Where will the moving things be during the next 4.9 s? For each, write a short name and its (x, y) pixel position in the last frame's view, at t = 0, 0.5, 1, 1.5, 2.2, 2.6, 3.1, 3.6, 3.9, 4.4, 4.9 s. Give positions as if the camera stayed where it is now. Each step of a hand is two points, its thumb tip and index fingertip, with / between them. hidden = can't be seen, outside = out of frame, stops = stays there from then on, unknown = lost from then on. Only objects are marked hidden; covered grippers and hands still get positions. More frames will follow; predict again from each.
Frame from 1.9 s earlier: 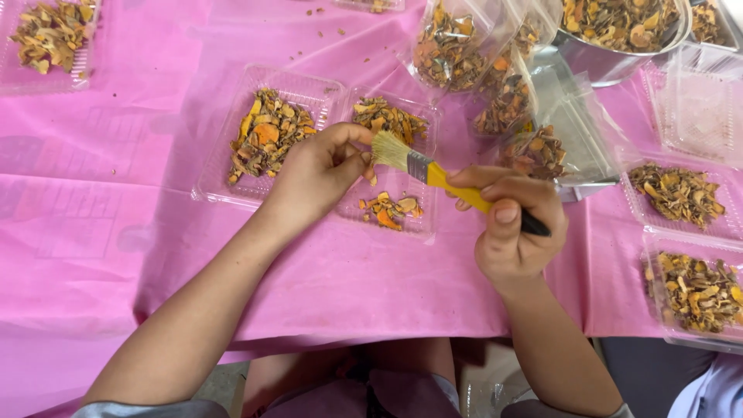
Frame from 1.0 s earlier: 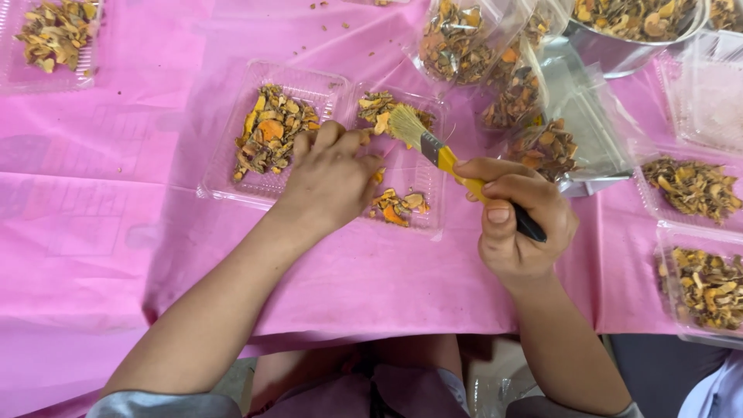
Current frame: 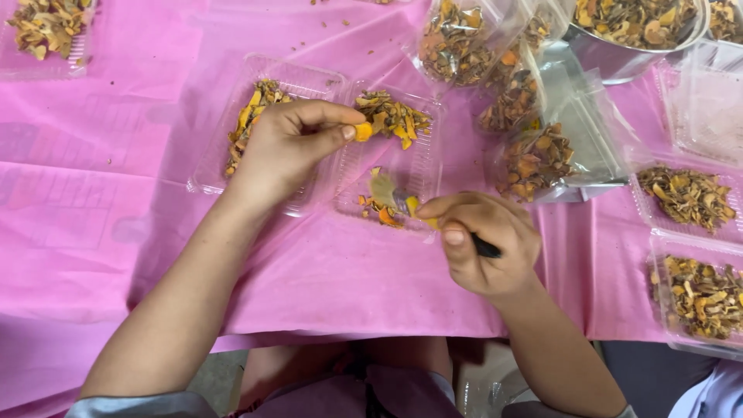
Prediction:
yellow-handled paintbrush: (427, 215) (489, 175) (490, 164) (479, 173) (476, 190) (461, 190) (503, 172) (504, 175) (495, 174) (474, 180) (478, 175)
round yellow dried turmeric slice: (363, 132) (397, 124) hidden hidden hidden hidden hidden hidden hidden hidden hidden
tiny pale dried turmeric chip: (375, 171) (375, 171) (377, 169) (379, 167) (372, 147) (366, 147) hidden hidden hidden hidden hidden
left hand: (353, 130)/(365, 116) (386, 112)/(392, 132) (383, 178)/(392, 148) (376, 165)/(370, 174) (371, 151)/(377, 133) (360, 152)/(373, 126) (361, 140)/(367, 134) (393, 212)/(388, 199) (387, 169)/(387, 170) (387, 147)/(405, 128) (385, 136)/(398, 119)
right hand: (454, 230)/(443, 229) (533, 189)/(522, 181) (530, 163)/(519, 159) (537, 191)/(518, 185) (542, 230)/(516, 206) (512, 236)/(492, 214) (539, 183)/(517, 174) (541, 175)/(518, 169) (524, 165)/(504, 169) (542, 193)/(506, 185) (552, 211)/(531, 188)

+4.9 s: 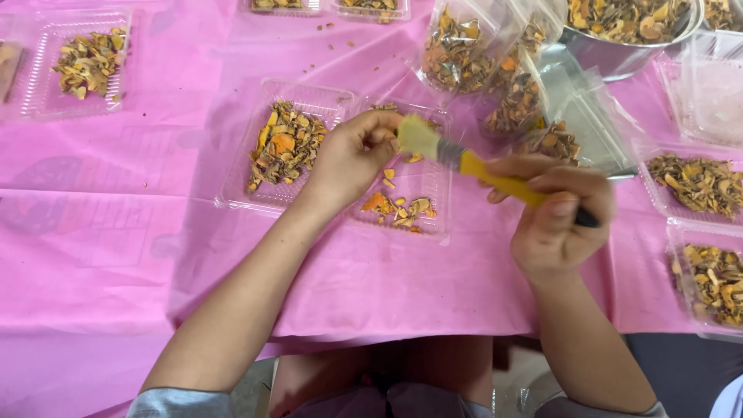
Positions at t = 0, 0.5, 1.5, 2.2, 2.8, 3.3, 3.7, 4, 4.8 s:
yellow-handled paintbrush: (490, 172) (499, 173) (483, 180) (474, 181) (482, 186) (495, 179) (489, 181) (486, 191) (471, 185)
small yellow dried turmeric piece: hidden hidden hidden (399, 165) (392, 158) (420, 120) hidden hidden hidden
large orange dried turmeric slice: (376, 203) (376, 203) (376, 203) (376, 203) (376, 203) (376, 203) (374, 208) (390, 176) (366, 161)
left hand: (398, 145)/(409, 128) (395, 133)/(402, 112) (388, 179)/(387, 178) (397, 170)/(394, 159) (390, 160)/(404, 142) (411, 111)/(421, 122) (379, 217)/(362, 202) (388, 192)/(398, 175) (363, 162)/(383, 151)
right hand: (564, 200)/(542, 181) (551, 180)/(527, 178) (511, 169)/(497, 175) (526, 196)/(504, 188) (541, 206)/(515, 198) (518, 160)/(510, 168) (521, 159)/(501, 171) (534, 186)/(513, 189) (521, 195)/(510, 196)

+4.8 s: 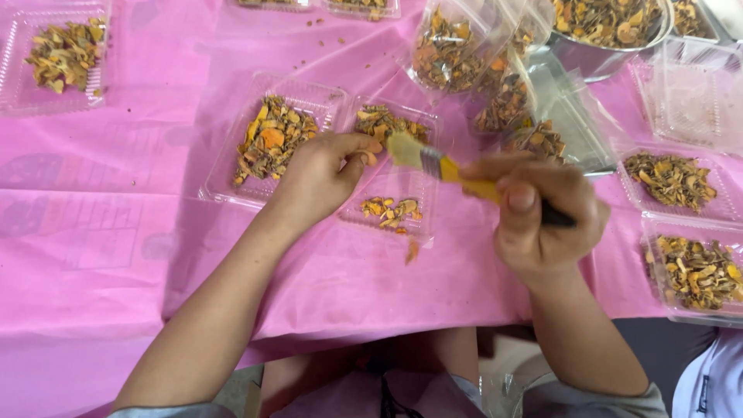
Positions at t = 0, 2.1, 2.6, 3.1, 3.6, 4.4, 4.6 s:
yellow-handled paintbrush: (474, 180) (453, 160) (456, 160) (452, 167) (455, 143) (445, 153) (439, 156)
large orange dried turmeric slice: (369, 156) hidden hidden hidden (404, 134) (360, 119) (365, 119)
right hand: (523, 189)/(510, 190) (466, 156)/(460, 163) (468, 152)/(461, 158) (458, 156)/(459, 163) (471, 161)/(462, 154) (478, 192)/(462, 176) (469, 202)/(457, 184)

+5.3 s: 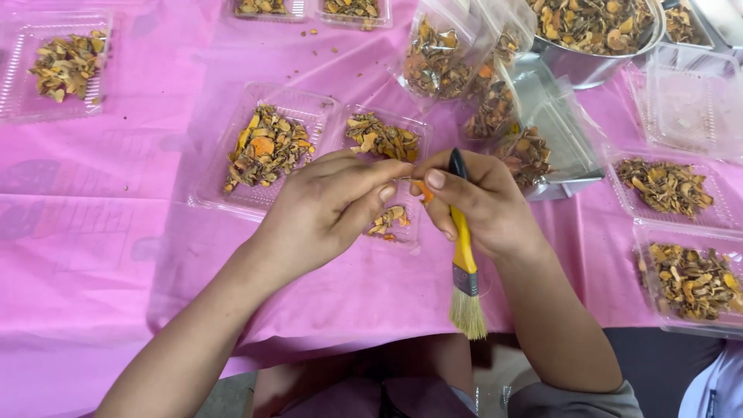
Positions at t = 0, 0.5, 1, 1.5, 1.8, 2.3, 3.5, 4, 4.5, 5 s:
yellow-handled paintbrush: (463, 246) (468, 233) (457, 221) (432, 155) (426, 172) (460, 163) (397, 148) (472, 174) (437, 189) (426, 172)
large orange dried turmeric slice: (423, 189) (435, 170) (425, 158) (394, 142) (378, 133) (379, 117) (359, 150) stops
thin tan dried turmeric piece: hidden hidden hidden hidden hidden hidden hidden (372, 145) (368, 137) (360, 133)
left hand: (387, 193)/(406, 166) (159, 392)/(135, 333) (418, 157)/(415, 142) (360, 139)/(349, 148) (360, 130)/(357, 130) (366, 113)/(360, 112) (352, 224)/(357, 224) (372, 149)/(379, 128) (369, 142)/(378, 113) (361, 141)/(374, 107)
right hand: (428, 176)/(414, 183) (446, 154)/(433, 164) (436, 139)/(436, 165) (477, 150)/(469, 149) (461, 168)/(457, 164) (489, 140)/(486, 144) (400, 189)/(407, 167) (523, 207)/(514, 187) (476, 207)/(469, 197) (465, 204)/(460, 185)

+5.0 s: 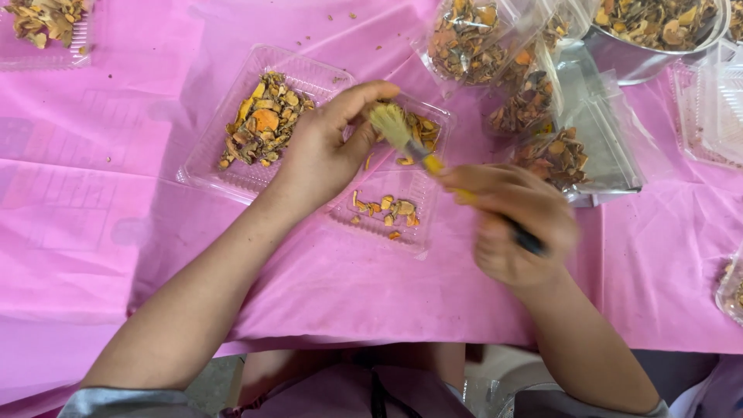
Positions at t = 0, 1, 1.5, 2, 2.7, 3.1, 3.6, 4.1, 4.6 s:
yellow-handled paintbrush: (450, 178) (483, 157) (453, 184) (489, 162) (464, 168) (485, 183) (467, 208) (506, 200) (506, 161)
round tan dried turmeric slice: hidden hidden hidden hidden hidden (409, 163) (394, 129) (384, 118) (390, 121)
left hand: (374, 126)/(392, 88) (363, 171)/(350, 170) (374, 141)/(386, 121) (364, 121)/(377, 111) (405, 230)/(410, 206) (407, 167)/(387, 183) (392, 135)/(392, 131) (378, 130)/(389, 113) (380, 114)/(372, 133)
right hand: (494, 221)/(487, 195) (497, 165)/(497, 149) (486, 211)/(476, 192) (508, 183)/(502, 171) (476, 178)/(481, 167) (533, 239)/(528, 208) (532, 240)/(521, 217) (597, 244)/(576, 216) (553, 155)/(541, 141)

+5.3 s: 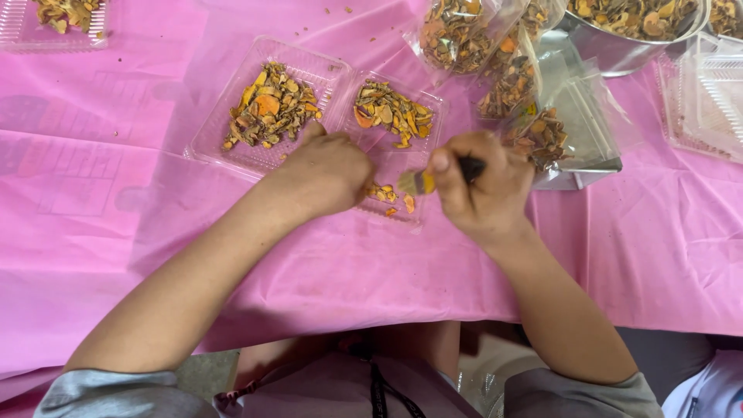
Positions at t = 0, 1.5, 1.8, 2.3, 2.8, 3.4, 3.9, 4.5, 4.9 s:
yellow-handled paintbrush: (435, 178) (455, 166) (456, 166) (502, 143) (460, 157) (510, 134) (480, 155) (446, 179) (442, 184)
small pale orange dried turmeric piece: hidden hidden hidden (394, 149) (387, 118) hidden hidden hidden hidden
left hand: (367, 190)/(359, 190) (392, 217)/(390, 208) (387, 206)/(387, 202) (389, 151)/(404, 144) (387, 125)/(396, 114) (396, 89)/(399, 111) (393, 193)/(380, 186) (395, 199)/(394, 193) (384, 215)/(382, 199)
right hand: (443, 156)/(449, 162) (456, 145)/(468, 158) (458, 144)/(469, 158) (570, 139)/(566, 132) (515, 145)/(509, 145) (544, 112)/(544, 119) (494, 130)/(497, 137) (447, 167)/(450, 175) (443, 160)/(449, 170)

